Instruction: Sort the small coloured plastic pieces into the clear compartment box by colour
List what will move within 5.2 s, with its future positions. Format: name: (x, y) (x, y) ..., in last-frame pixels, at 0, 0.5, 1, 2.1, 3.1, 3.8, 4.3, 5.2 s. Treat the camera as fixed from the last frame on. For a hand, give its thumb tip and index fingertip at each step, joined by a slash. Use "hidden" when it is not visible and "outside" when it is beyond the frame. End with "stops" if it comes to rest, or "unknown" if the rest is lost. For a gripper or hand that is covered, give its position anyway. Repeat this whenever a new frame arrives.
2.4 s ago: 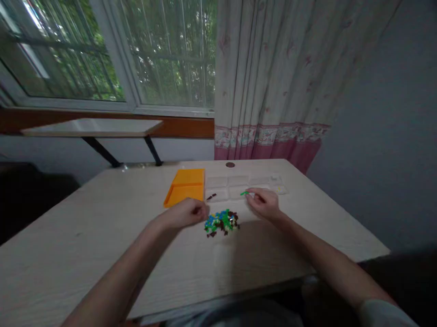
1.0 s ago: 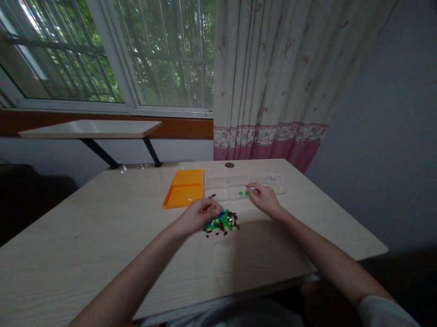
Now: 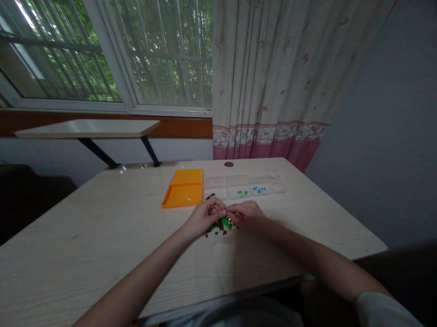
small brown plastic piece: (226, 212) (226, 209) (226, 208) (205, 187) (203, 191) stops
small brown plastic piece: hidden hidden hidden (234, 211) (227, 210) (213, 194) (211, 193) hidden
small brown plastic piece: hidden hidden hidden hidden hidden hidden (235, 216) (229, 209)
left hand: (226, 213)/(223, 211) (225, 213)/(225, 211) (222, 211)/(224, 210) (205, 194)/(207, 189) (223, 210)/(226, 209) (209, 197)/(211, 195) (208, 196)/(209, 195) (225, 212)/(225, 208)
right hand: (229, 214)/(226, 213) (231, 210)/(229, 210) (231, 209)/(231, 208) (238, 210)/(236, 209) (231, 210)/(231, 211) (239, 217)/(234, 217) (239, 215)/(236, 215) (231, 209)/(230, 212)

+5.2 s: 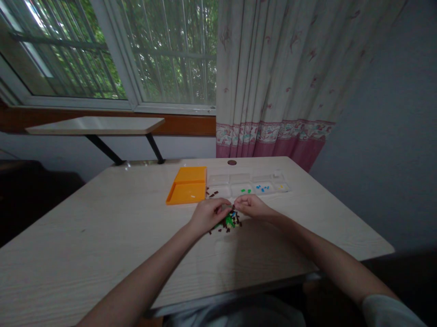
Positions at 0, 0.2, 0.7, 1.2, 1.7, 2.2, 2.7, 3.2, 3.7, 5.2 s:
small brown plastic piece: (234, 206) (233, 207) (231, 208) (212, 189) (211, 187) hidden hidden hidden hidden hidden
small brown plastic piece: hidden hidden hidden hidden hidden (237, 209) (233, 209) (233, 208) (216, 192) hidden
left hand: (229, 209)/(230, 206) (230, 210)/(231, 207) (226, 210)/(228, 209) (210, 193)/(211, 190) (209, 190)/(208, 188) (217, 199)/(218, 199) (230, 212)/(231, 211) (229, 212)/(230, 210) (214, 196)/(214, 193) (221, 204)/(222, 203)
right hand: (235, 206)/(234, 209) (235, 207)/(234, 210) (234, 209)/(233, 210) (243, 217)/(240, 218) (243, 214)/(240, 215) (239, 209)/(239, 210) (235, 210)/(235, 210) (236, 209)/(235, 207) (243, 227)/(242, 223) (244, 217)/(242, 217)

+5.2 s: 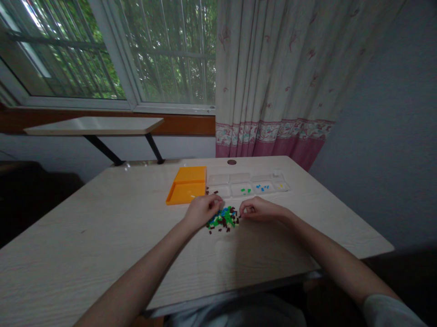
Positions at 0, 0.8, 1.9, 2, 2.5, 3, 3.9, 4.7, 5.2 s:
small brown plastic piece: (240, 216) (230, 207) (221, 193) (221, 193) (225, 193) stops
small green plastic piece: hidden hidden hidden hidden (231, 213) (231, 211) (232, 205) (247, 187) (249, 182)
left hand: (220, 204)/(222, 202) (226, 209)/(227, 209) (217, 197)/(218, 195) (217, 197)/(218, 195) (212, 192)/(211, 192) (228, 209)/(228, 211) (230, 208)/(228, 211) (216, 223)/(215, 222) (215, 219)/(214, 223)
right hand: (244, 216)/(242, 217) (236, 214)/(235, 211) (235, 223)/(231, 216) (235, 222)/(231, 217) (234, 224)/(231, 215) (234, 219)/(231, 210) (235, 208)/(235, 204) (249, 191)/(249, 188) (253, 185)/(252, 182)

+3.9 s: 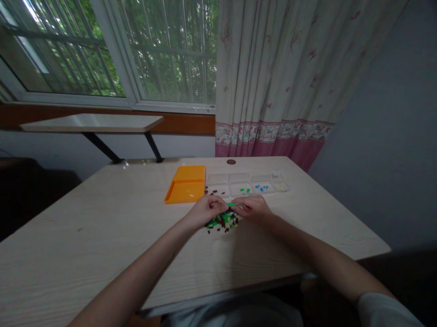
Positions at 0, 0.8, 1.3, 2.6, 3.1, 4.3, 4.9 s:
small green plastic piece: (231, 204) (246, 187) (248, 182) hidden hidden hidden hidden
small green plastic piece: hidden hidden hidden (228, 208) (242, 191) (243, 191) hidden
left hand: (228, 207)/(226, 211) (214, 223)/(213, 222) (214, 219)/(213, 222) (229, 206)/(225, 205) (201, 226)/(197, 224) (207, 232)/(211, 229) (206, 231)/(208, 232)
right hand: (234, 207)/(234, 203) (248, 191)/(248, 187) (252, 185)/(251, 182) (229, 212)/(228, 208) (245, 195)/(243, 191) (250, 188)/(249, 183) (239, 208)/(234, 209)

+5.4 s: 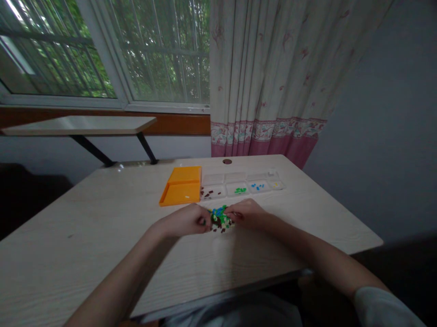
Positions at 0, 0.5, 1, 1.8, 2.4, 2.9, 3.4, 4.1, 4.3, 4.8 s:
small brown plastic piece: hidden (222, 211) (223, 209) (224, 205) (211, 192) (206, 188) (205, 190) hidden hidden hidden
small brown plastic piece: hidden hidden hidden hidden hidden hidden (233, 214) (228, 207) (228, 206) (223, 200)
left hand: (206, 230)/(209, 232) (221, 212)/(219, 217) (222, 210)/(220, 214) (221, 207)/(221, 207) (208, 196)/(208, 195) (204, 193)/(205, 191) (204, 190)/(203, 190) (224, 210)/(225, 209) (225, 209)/(226, 208) (219, 203)/(220, 202)
right hand: (229, 216)/(225, 215) (225, 215)/(220, 211) (226, 211)/(225, 210) (229, 207)/(226, 205) (236, 215)/(232, 212) (237, 214)/(232, 211) (237, 215)/(235, 212) (231, 208)/(231, 206) stops

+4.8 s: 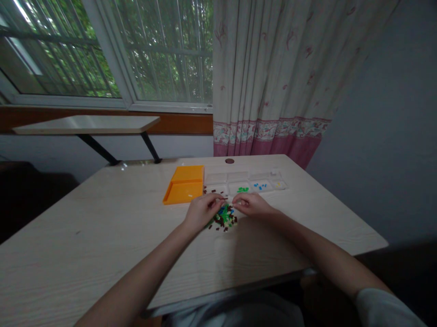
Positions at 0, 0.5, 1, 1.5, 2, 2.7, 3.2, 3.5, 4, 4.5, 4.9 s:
small brown plastic piece: (226, 199) (219, 192) (216, 188) hidden hidden hidden hidden hidden hidden hidden hidden
small brown plastic piece: hidden hidden (232, 206) (233, 199) (230, 201) (218, 189) (218, 191) (218, 190) (211, 187) hidden hidden
left hand: (222, 202)/(223, 200) (216, 195)/(217, 193) (214, 193)/(214, 192) (221, 198)/(219, 198) (228, 206)/(228, 202) (216, 194)/(217, 191) (217, 195)/(217, 192) (217, 194)/(216, 191) (210, 190)/(209, 188) (226, 207)/(228, 205) (227, 209)/(230, 207)
right hand: (235, 206)/(234, 204) (234, 207)/(232, 207) (234, 206)/(233, 206) (236, 201)/(235, 200) (233, 204)/(232, 202) (235, 210)/(227, 211) (234, 214)/(228, 213) (234, 215)/(230, 213) (233, 214)/(232, 210) (233, 208)/(233, 205) (232, 209)/(232, 205)

